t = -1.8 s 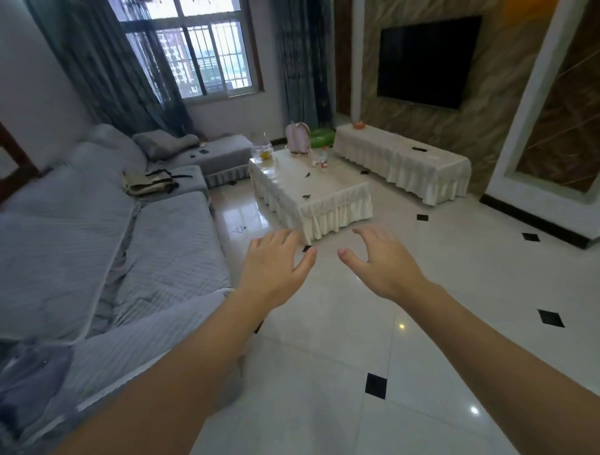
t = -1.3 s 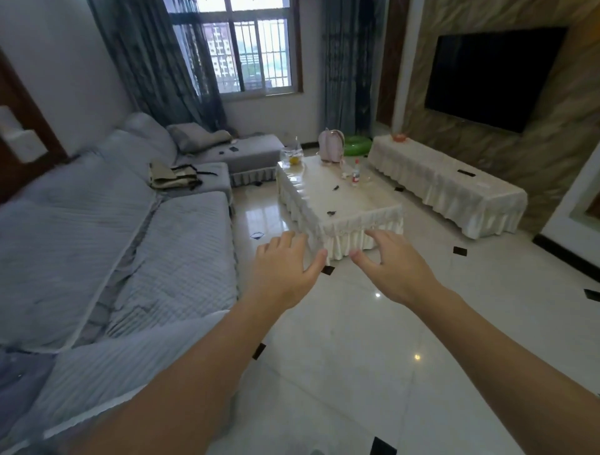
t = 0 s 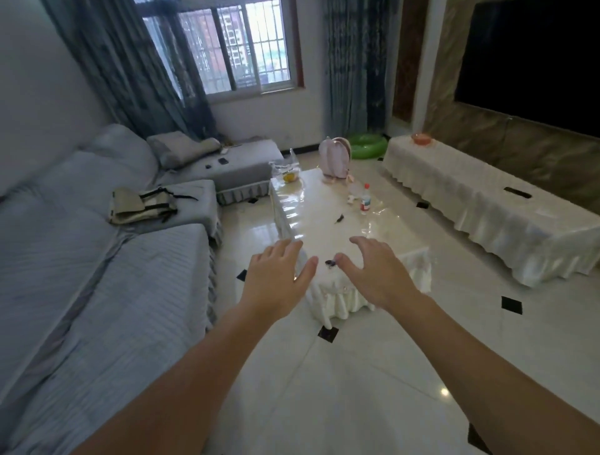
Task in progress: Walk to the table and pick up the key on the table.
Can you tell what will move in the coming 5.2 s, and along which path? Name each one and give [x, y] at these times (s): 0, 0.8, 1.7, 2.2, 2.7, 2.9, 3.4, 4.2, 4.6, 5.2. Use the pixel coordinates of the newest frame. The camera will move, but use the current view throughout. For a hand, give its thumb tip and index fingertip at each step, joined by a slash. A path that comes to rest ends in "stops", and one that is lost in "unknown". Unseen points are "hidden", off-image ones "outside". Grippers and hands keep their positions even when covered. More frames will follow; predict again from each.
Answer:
bunch of black-headed keys: [330, 263] [330, 263] [330, 263] [330, 263] [330, 263] [330, 263] [329, 262] [328, 260] [333, 252] [340, 250]
left hand: [313, 258]/[299, 243] [273, 189]/[268, 185] [289, 162]/[284, 159] [311, 158]/[309, 158] [324, 167]/[326, 168] [324, 176]/[326, 179] [322, 216]/[324, 215] [319, 233]/[320, 235] [321, 230]/[323, 231] [332, 223]/[341, 219]
right hand: [337, 251]/[351, 235] [292, 189]/[303, 185] [300, 163]/[308, 163] [320, 161]/[329, 162] [333, 169]/[343, 174] [334, 178]/[342, 182] [331, 226]/[337, 231] [327, 254]/[332, 255] [332, 246]/[333, 247] [340, 243]/[340, 247]

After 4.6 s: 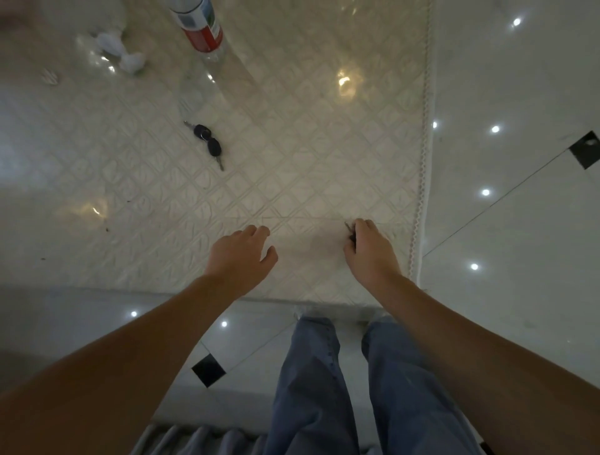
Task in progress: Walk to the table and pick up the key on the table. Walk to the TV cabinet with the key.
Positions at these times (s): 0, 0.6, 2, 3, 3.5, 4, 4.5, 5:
bunch of black-headed keys: [352, 235] [330, 205] [338, 213] hidden hidden hidden hidden hidden
left hand: [272, 244]/[266, 232] [227, 183]/[226, 145] [285, 248]/[279, 258] unknown
right hand: [347, 236]/[351, 236] [329, 202]/[332, 203] [336, 215]/[338, 223] unknown

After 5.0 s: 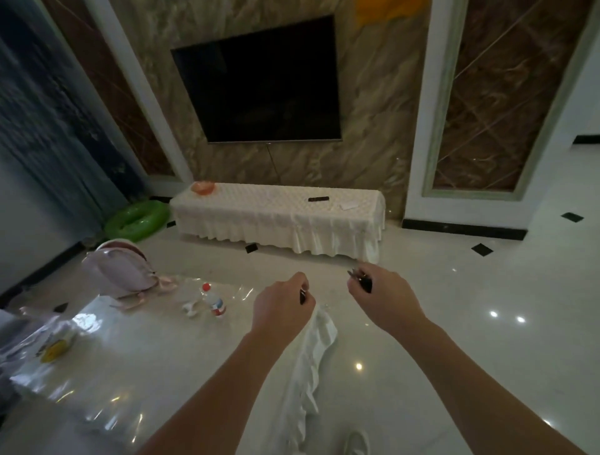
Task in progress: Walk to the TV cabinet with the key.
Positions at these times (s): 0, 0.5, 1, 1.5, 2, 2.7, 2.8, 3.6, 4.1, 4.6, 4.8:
bunch of black-headed keys: [363, 281] [331, 221] [312, 179] [318, 152] [283, 147] [237, 145] [233, 145] [196, 141] [177, 143] [167, 142] [167, 145]
pair of black-headed keys: [303, 296] [294, 235] [285, 191] [299, 162] [268, 159] [224, 155] [219, 156] [188, 146] [166, 152] [154, 149] [154, 148]
left hand: [305, 292]/[304, 288] [296, 231]/[294, 229] [286, 190]/[285, 186] [299, 161]/[299, 160] [269, 157]/[268, 162] [225, 152]/[226, 157] [219, 153]/[220, 159] [188, 144]/[186, 147] [166, 150]/[166, 152] [155, 147]/[154, 149] [155, 146]/[154, 149]
right hand: [350, 277]/[357, 287] [323, 221]/[328, 224] [306, 180]/[311, 183] [312, 153]/[316, 155] [279, 149]/[284, 150] [232, 146]/[238, 148] [227, 146]/[233, 148] [193, 142]/[198, 142] [174, 144]/[179, 146] [164, 143]/[168, 145] [163, 145]/[167, 147]

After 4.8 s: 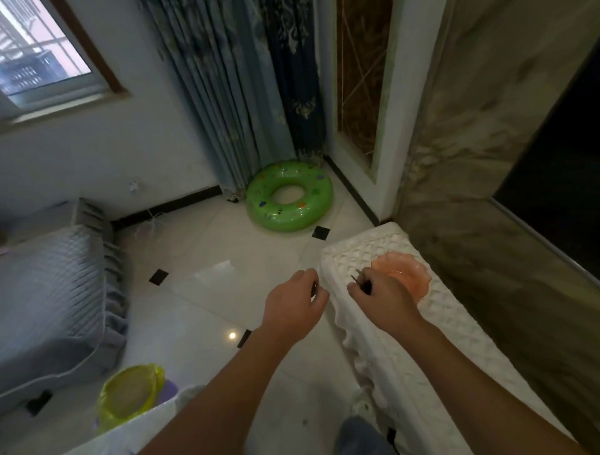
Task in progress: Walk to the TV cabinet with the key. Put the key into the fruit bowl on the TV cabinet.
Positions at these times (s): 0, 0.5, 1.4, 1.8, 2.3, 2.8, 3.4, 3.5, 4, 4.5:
bunch of black-headed keys: [364, 284] [395, 211] [416, 214] [402, 243] [398, 273] [398, 280] [397, 283] [397, 283] [396, 272] [396, 272]
pair of black-headed keys: [314, 291] [354, 215] [385, 217] [376, 240] [378, 267] [382, 278] [382, 281] [383, 280] [389, 274] [389, 274]
left hand: [321, 285]/[313, 292] [359, 216]/[354, 215] [386, 220]/[390, 220] [377, 245]/[381, 243] [374, 272]/[380, 271] [380, 278]/[385, 278] [382, 281]/[385, 281] [381, 281]/[383, 281] [378, 278]/[380, 279] [377, 266]/[375, 265]
right hand: [351, 281]/[359, 292] [381, 218]/[386, 223] [415, 227]/[412, 230] [400, 258]/[396, 261] [397, 283]/[393, 287] [395, 292]/[393, 291] [395, 296]/[394, 291] [396, 296]/[395, 291] [388, 291]/[390, 288] [385, 280]/[393, 276]

